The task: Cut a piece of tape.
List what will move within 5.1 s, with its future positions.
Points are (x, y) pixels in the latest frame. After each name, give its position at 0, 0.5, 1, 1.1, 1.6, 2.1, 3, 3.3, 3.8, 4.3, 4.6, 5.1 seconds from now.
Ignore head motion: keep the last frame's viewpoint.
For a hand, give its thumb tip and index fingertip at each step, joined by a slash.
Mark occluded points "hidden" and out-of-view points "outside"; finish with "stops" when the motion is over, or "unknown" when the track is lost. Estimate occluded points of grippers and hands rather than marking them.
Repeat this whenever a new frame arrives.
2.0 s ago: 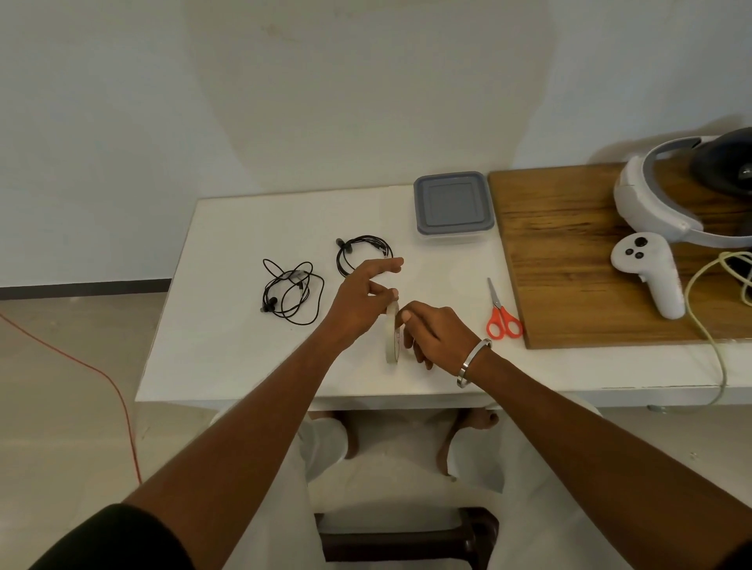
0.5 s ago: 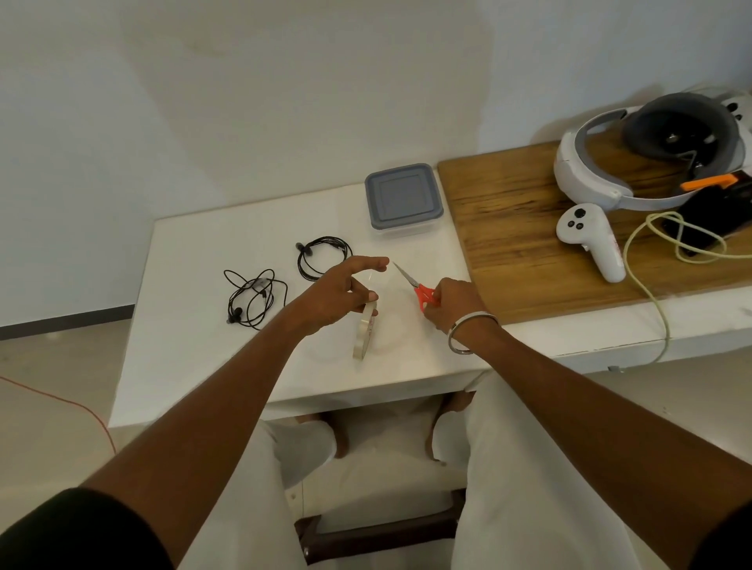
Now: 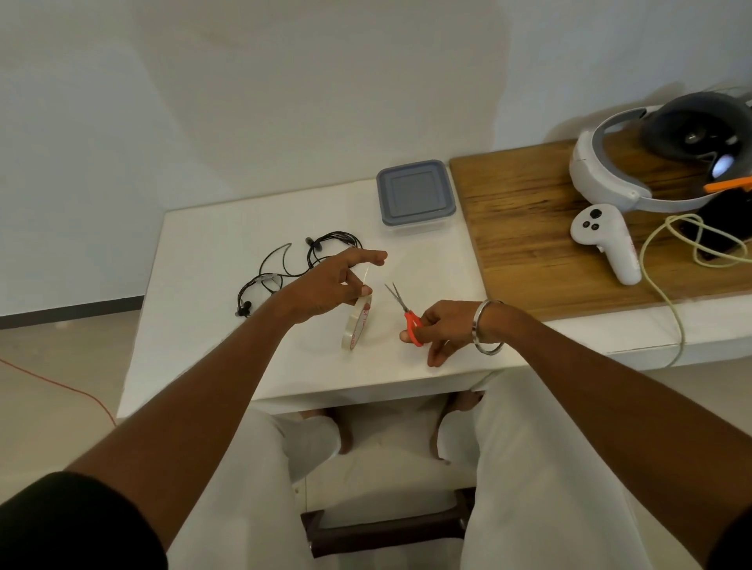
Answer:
roll of clear tape: (356, 322) (352, 336) (350, 337) (352, 338) (352, 339) (353, 339) (368, 334) (379, 331) (390, 328) (410, 336) (416, 334) (419, 332)
orange-handled scissors: (408, 315) (395, 321) (396, 320) (397, 319) (399, 320) (398, 320) (440, 288) (438, 286) (434, 288) stops
left hand: (369, 295)/(388, 261) (369, 312)/(398, 283) (371, 314)/(398, 284) (372, 315)/(399, 284) (373, 316)/(400, 284) (373, 316)/(398, 284) (379, 307)/(391, 263) (384, 308)/(395, 263) (389, 302)/(395, 257) (393, 310)/(379, 279) (399, 304)/(386, 272) (403, 306)/(383, 271)
right hand: (399, 335)/(416, 341) (393, 339)/(406, 339) (395, 337)/(408, 337) (396, 337)/(408, 337) (400, 337)/(418, 337) (398, 336)/(418, 338) (447, 290)/(462, 295) (446, 289)/(458, 294) (401, 287)/(401, 298) (411, 315)/(416, 316) (419, 312)/(431, 313) (422, 306)/(436, 312)

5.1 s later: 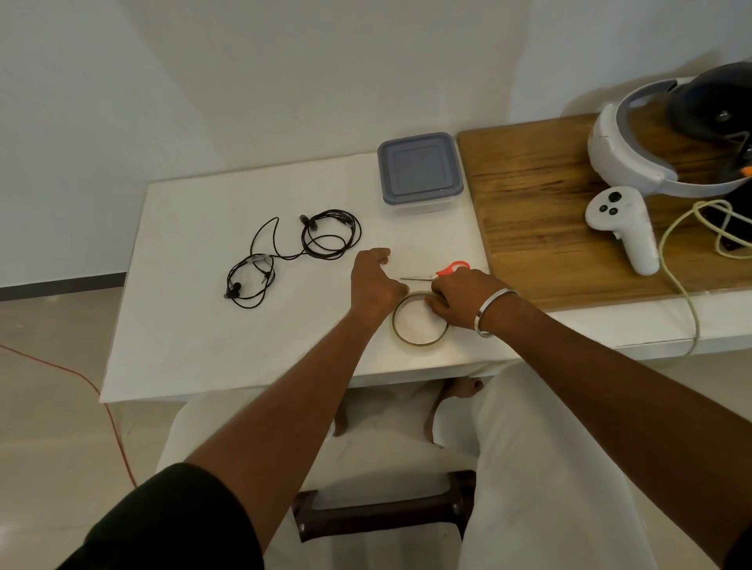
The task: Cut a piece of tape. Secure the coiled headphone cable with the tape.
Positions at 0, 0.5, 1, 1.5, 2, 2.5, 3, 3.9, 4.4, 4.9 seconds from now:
black wired earphones: (253, 274) (253, 274) (253, 274) (253, 274) (253, 274) (253, 274) (254, 276) (250, 289) (252, 288) (243, 290)
left hand: (404, 292)/(384, 254) (408, 286)/(354, 250) (393, 287)/(353, 248) (378, 289)/(376, 245) (354, 287)/(342, 234) (327, 293)/(311, 239) (237, 278)/(213, 277) (228, 250)/(249, 279) (239, 276)/(232, 257) (213, 274)/(215, 272)
right hand: (424, 293)/(439, 299) (425, 295)/(437, 295) (428, 298)/(440, 286) (411, 282)/(431, 265) (359, 251)/(357, 253) (325, 253)/(325, 250) (280, 267)/(282, 262) (278, 315)/(265, 292) (280, 323)/(265, 294) (281, 321)/(262, 292)

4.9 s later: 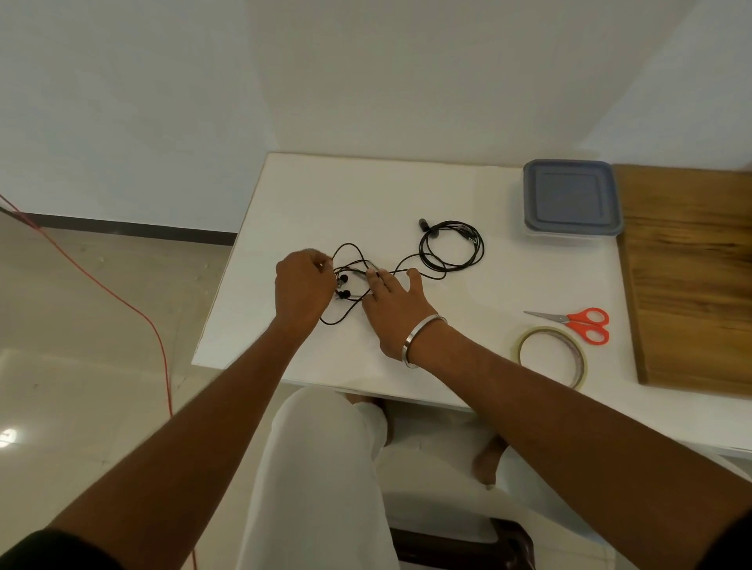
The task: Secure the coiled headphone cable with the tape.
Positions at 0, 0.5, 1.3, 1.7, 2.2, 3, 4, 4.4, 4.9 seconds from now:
black wired earphones: (351, 284) (356, 283) (373, 285) (369, 291) (355, 291) (363, 289) (412, 294) (415, 295) (418, 295)
left hand: (328, 262)/(328, 259) (354, 271)/(331, 270) (354, 276)/(337, 272) (352, 280)/(348, 286) (355, 277)/(361, 282) (360, 265)/(364, 283) (415, 265)/(422, 278) stops
right hand: (384, 326)/(369, 291) (383, 327)/(368, 290) (437, 274)/(434, 272) (377, 291)/(377, 292) (364, 316)/(362, 314) (377, 263)/(376, 258) (427, 243)/(429, 246) (428, 246)/(431, 247) (426, 256)/(427, 249)

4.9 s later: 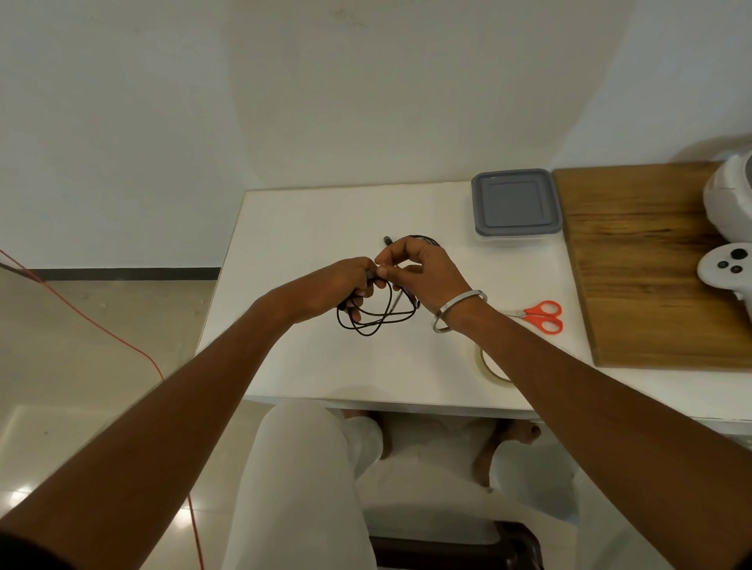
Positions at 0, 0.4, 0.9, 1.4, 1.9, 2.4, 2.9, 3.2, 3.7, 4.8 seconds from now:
black wired earphones: (378, 304) (382, 302) (382, 298) (383, 298) (384, 298) (384, 305) (370, 292) (373, 297) (359, 307) (350, 310)
left hand: (370, 281)/(380, 288) (377, 270)/(383, 285) (376, 272)/(371, 257) (377, 272)/(369, 259) (375, 278)/(377, 275) (368, 285)/(369, 285) (351, 272)/(351, 267) (361, 284)/(354, 276) (355, 292)/(347, 286) (347, 293)/(328, 262)
right hand: (380, 269)/(379, 263) (382, 266)/(383, 254) (385, 264)/(384, 262) (388, 278)/(381, 269) (389, 281)/(384, 287) (383, 280)/(383, 300) (378, 284)/(378, 281) (391, 282)/(382, 283) (373, 291)/(376, 282) (353, 294)/(357, 274)

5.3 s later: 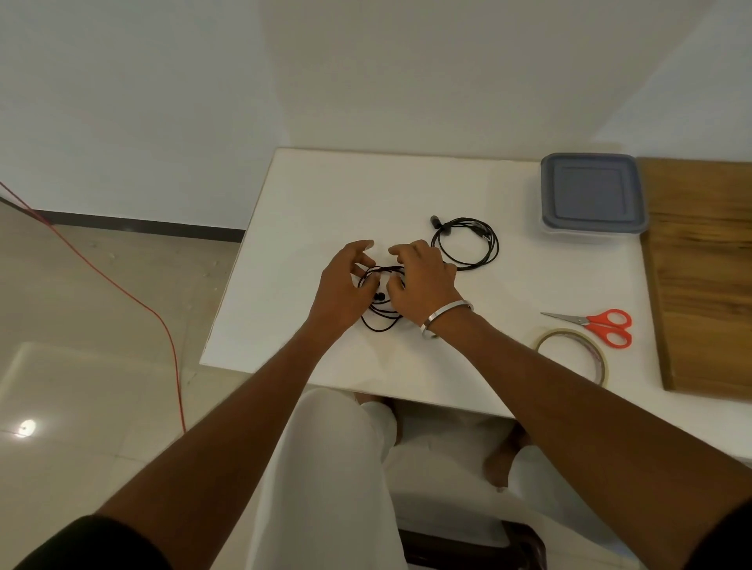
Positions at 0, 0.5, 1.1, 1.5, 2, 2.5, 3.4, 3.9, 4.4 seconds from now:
black wired earphones: (382, 296) (385, 298) (391, 300) (393, 308) (398, 311) (395, 308) (414, 302) (426, 309) (434, 308)
left hand: (374, 275)/(372, 244) (371, 280)/(378, 249) (376, 282)/(371, 248) (383, 282)/(373, 272) (363, 293)/(376, 280) (364, 291)/(374, 278) (403, 261)/(413, 282) (419, 268)/(432, 288) (429, 274)/(431, 290)
right hand: (393, 272)/(392, 248) (378, 250)/(379, 247) (379, 279)/(378, 278) (396, 279)/(391, 280) (399, 276)/(397, 275) (398, 284)/(397, 280) (430, 276)/(430, 276) (433, 269)/(440, 271) (437, 269)/(442, 261)

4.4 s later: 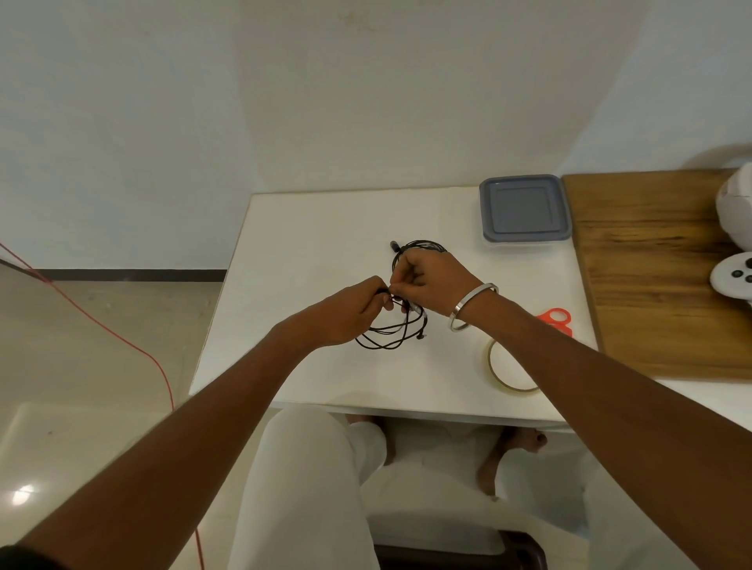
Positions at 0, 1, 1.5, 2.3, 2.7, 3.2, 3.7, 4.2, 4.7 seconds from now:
black wired earphones: (391, 321) (389, 328) (391, 327) (398, 324) (398, 325) (406, 327) (412, 328) (408, 324) (376, 322)
left hand: (384, 292)/(388, 306) (385, 293)/(390, 313) (387, 299)/(392, 318) (392, 304)/(390, 317) (395, 300)/(393, 317) (396, 302)/(395, 316) (395, 303)/(396, 313) (397, 296)/(398, 312) (363, 297)/(372, 309)
right hand: (390, 287)/(395, 280) (394, 297)/(387, 292) (406, 305)/(389, 296) (405, 308)/(399, 297) (405, 305)/(402, 297) (403, 306)/(407, 308) (408, 306)/(412, 308) (407, 287)/(405, 299) (389, 314)/(388, 312)

